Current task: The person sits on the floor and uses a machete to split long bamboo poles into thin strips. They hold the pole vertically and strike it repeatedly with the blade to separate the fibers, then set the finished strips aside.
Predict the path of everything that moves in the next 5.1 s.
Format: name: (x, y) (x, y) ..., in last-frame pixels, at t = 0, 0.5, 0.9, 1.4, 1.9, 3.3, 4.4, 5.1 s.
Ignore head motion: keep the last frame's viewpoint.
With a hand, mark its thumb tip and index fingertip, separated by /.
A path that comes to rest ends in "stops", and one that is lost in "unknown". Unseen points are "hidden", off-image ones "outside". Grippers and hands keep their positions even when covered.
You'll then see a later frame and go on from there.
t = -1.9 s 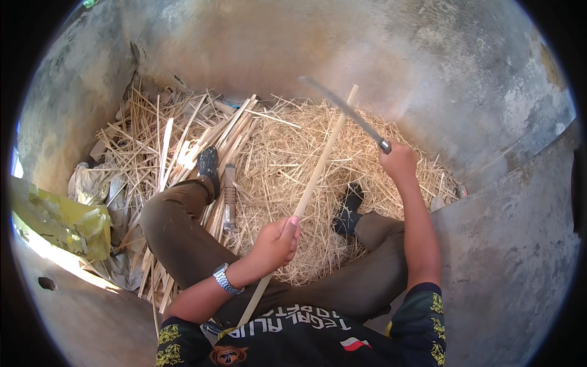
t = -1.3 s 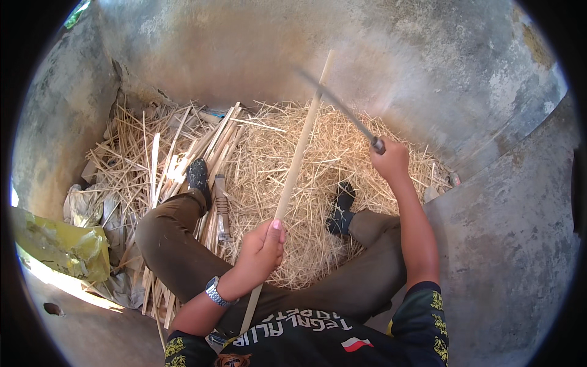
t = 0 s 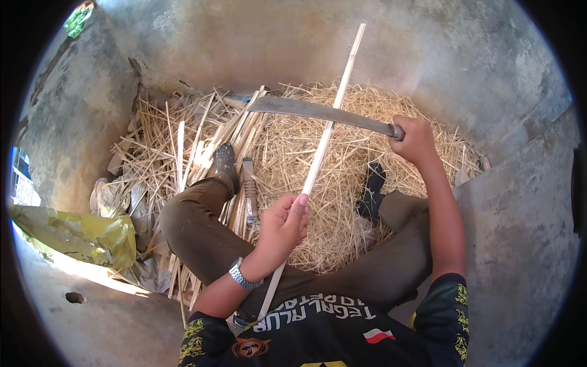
machete: (335, 115) (328, 95) (362, 82) (360, 83) (336, 97) (336, 107) (408, 73) (426, 83)
long bamboo strip: (315, 167) (305, 166) (314, 176) (306, 176) (305, 172) (315, 171) (335, 189) (323, 167)
left hand: (304, 198)/(307, 214) (298, 194)/(300, 209) (306, 198)/(308, 213) (302, 200)/(299, 204) (300, 202)/(297, 206) (307, 205)/(307, 220) (321, 216)/(320, 233) (309, 204)/(310, 219)
right hand: (391, 133)/(397, 135) (380, 134)/(387, 136) (396, 123)/(401, 127) (395, 128)/(399, 129) (385, 137)/(388, 135) (380, 134)/(384, 132) (417, 120)/(419, 120) (416, 125)/(417, 135)

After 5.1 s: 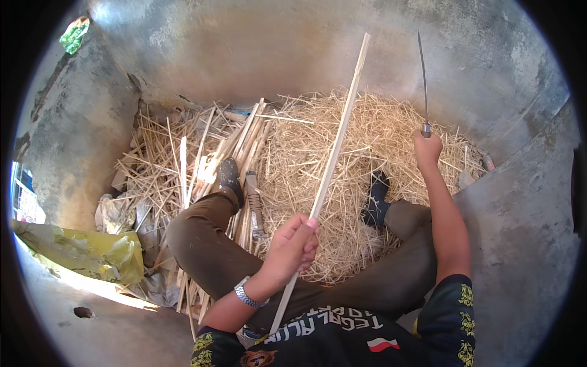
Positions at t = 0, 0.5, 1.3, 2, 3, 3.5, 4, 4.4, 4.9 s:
machete: (425, 88) (316, 163) (324, 135) (344, 110) (346, 117) (323, 159) (316, 158) (321, 143) (307, 157)
long bamboo strip: (326, 182) (307, 193) (308, 194) (314, 201) (311, 196) (310, 196) (310, 192) (306, 194) (298, 204)
left hand: (312, 219)/(315, 233) (300, 215)/(304, 230) (304, 219)/(307, 236) (306, 216)/(308, 235) (307, 212)/(301, 242) (306, 215)/(319, 239) (305, 215)/(312, 229) (292, 204)/(304, 229) (297, 211)/(296, 233)
right hand: (417, 132)/(419, 142) (370, 159)/(375, 159) (381, 149)/(383, 150) (383, 147)/(387, 150) (394, 151)/(395, 150) (385, 160)/(388, 159) (377, 154)/(380, 150) (379, 156)/(384, 156) (362, 161)/(364, 161)

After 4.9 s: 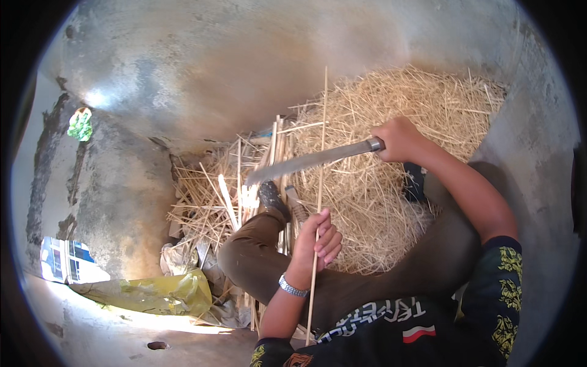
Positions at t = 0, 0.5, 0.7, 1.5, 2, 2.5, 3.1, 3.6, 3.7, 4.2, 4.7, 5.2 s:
machete: (325, 156) (339, 146) (363, 102) (352, 118) (370, 89) (356, 100) (339, 131) (350, 114) (368, 87) (378, 86) (375, 106) (409, 91)
long bamboo strip: (319, 204) (334, 205) (340, 212) (340, 203) (336, 200) (327, 194) (325, 195) (323, 196) (326, 202) (333, 203) (336, 206) (325, 194)
left hand: (322, 210)/(324, 231) (334, 210)/(346, 232) (342, 215)/(343, 236) (338, 212)/(351, 231) (332, 212)/(346, 230) (320, 208)/(343, 226) (316, 208)/(335, 223) (313, 207)/(335, 224) (318, 208)/(337, 225) (330, 211)/(338, 230) (326, 213)/(351, 228) (316, 210)/(346, 225)
right hand: (378, 140)/(381, 140) (395, 133)/(396, 133) (406, 124)/(407, 124) (399, 128)/(403, 128) (407, 119)/(411, 120) (395, 124)/(400, 128) (390, 134)/(393, 133) (395, 122)/(399, 125) (404, 117)/(408, 121) (413, 113)/(416, 114) (398, 133)/(402, 133) (416, 116)/(420, 120)

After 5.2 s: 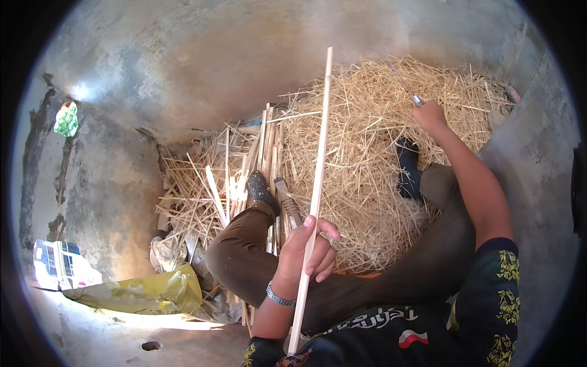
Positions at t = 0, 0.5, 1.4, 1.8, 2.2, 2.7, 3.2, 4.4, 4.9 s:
machete: (407, 85) (361, 63) (383, 72) (364, 86) (389, 68) (294, 182) (327, 139) (383, 46) (306, 136)
long bamboo strip: (316, 200) (358, 188) (352, 177) (349, 182) (369, 174) (300, 137) (325, 130) (290, 128) (300, 149)
left hand: (306, 216)/(337, 234) (350, 214)/(368, 226) (341, 213)/(348, 229) (343, 213)/(350, 227) (363, 225)/(365, 240) (314, 210)/(322, 232) (324, 217)/(327, 242) (298, 211)/(312, 225) (308, 210)/(319, 225)
right hand: (414, 112)/(417, 116) (367, 115)/(376, 121) (374, 103)/(381, 111) (356, 132)/(369, 137) (373, 107)/(384, 113) (359, 155)/(367, 152) (384, 113)/(388, 113) (393, 104)/(396, 110) (363, 143)/(367, 140)

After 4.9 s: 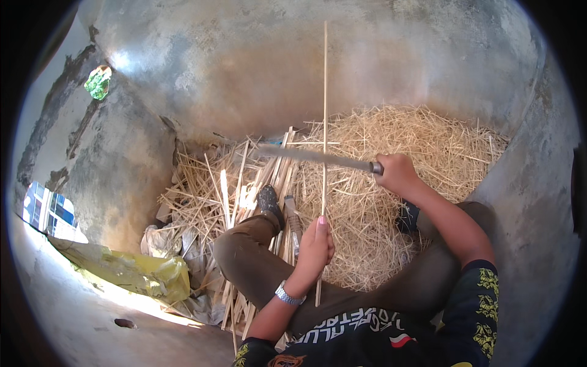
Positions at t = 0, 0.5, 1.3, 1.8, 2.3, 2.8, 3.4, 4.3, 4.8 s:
machete: (327, 159) (328, 158) (371, 123) (385, 94) (341, 143) (325, 187) (367, 93) (311, 190) (333, 211)
long bamboo strip: (325, 165) (328, 170) (347, 180) (347, 160) (342, 175) (337, 176) (317, 166) (369, 163) (367, 165)
left hand: (321, 218)/(328, 233) (325, 224)/(321, 233) (335, 232)/(334, 244) (336, 230)/(336, 244) (335, 225)/(338, 242) (333, 225)/(336, 241) (329, 223)/(342, 230) (334, 241)/(336, 254) (335, 243)/(339, 258)
right hand: (374, 173)/(377, 171) (381, 175)/(384, 170) (399, 147)/(404, 149) (414, 135)/(415, 137) (384, 168)/(388, 166) (382, 173)/(386, 171) (369, 157)/(369, 158) (369, 187)/(374, 182) (391, 210)/(394, 209)

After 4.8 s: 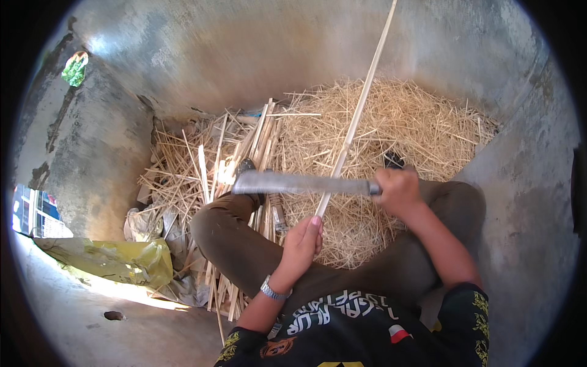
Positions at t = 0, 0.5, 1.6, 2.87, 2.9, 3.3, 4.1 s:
machete: (314, 184) (321, 156) (314, 149) (348, 73) (345, 79) (346, 108) (420, 75)
long bamboo strip: (350, 136) (324, 130) (329, 136) (332, 129) (330, 131) (337, 134) (375, 146)
left hand: (316, 219)/(320, 235) (313, 223)/(318, 237) (317, 225)/(322, 240) (323, 235)/(326, 251) (322, 235)/(327, 251) (325, 235)/(328, 252) (319, 265)/(325, 258)
right hand: (375, 185)/(379, 183) (378, 175)/(385, 174) (377, 173)/(384, 173) (394, 113)/(400, 114) (392, 122)/(398, 122) (391, 142)/(397, 141) (421, 109)/(425, 115)

